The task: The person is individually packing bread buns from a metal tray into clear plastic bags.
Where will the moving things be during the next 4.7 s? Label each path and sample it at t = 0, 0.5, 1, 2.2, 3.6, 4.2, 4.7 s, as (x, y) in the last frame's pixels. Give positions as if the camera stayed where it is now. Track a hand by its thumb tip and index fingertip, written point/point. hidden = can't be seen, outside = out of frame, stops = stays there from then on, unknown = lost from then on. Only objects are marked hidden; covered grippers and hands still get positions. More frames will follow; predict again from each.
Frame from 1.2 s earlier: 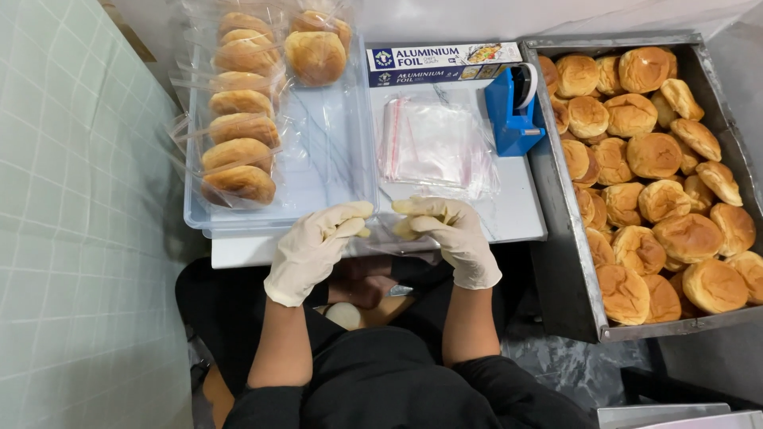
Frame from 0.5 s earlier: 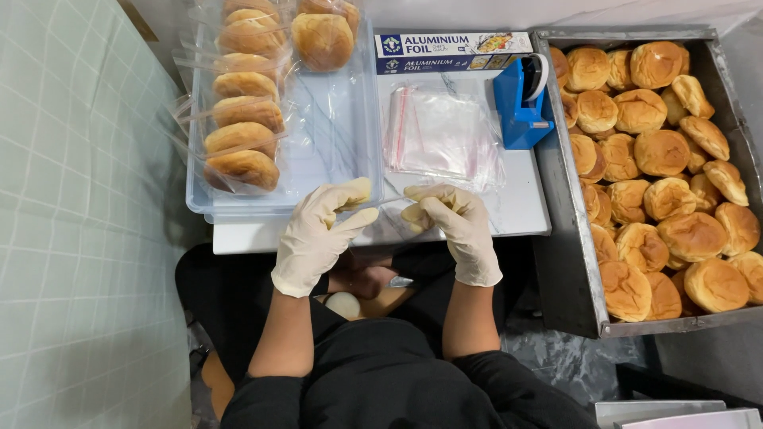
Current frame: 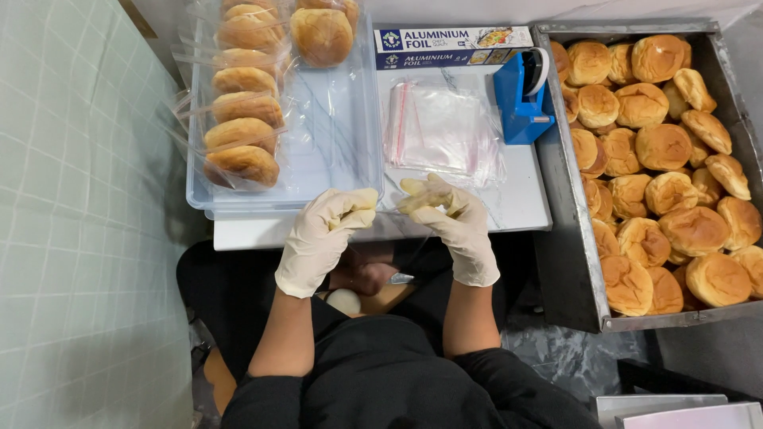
clear plastic bag: (390, 226) (390, 233) (392, 239) (388, 259) (390, 253) (388, 279) (376, 274)
left hand: (374, 216)/(369, 206) (380, 222)/(367, 218) (381, 222)/(366, 211) (377, 223)/(375, 215) (377, 199)/(376, 204) (368, 237)/(364, 248) (357, 216)/(349, 225)
right hand: (407, 213)/(410, 198) (408, 209)/(415, 201) (410, 206)/(418, 203) (427, 202)/(423, 198) (441, 202)/(431, 204) (419, 215)/(422, 226) (438, 216)/(424, 230)

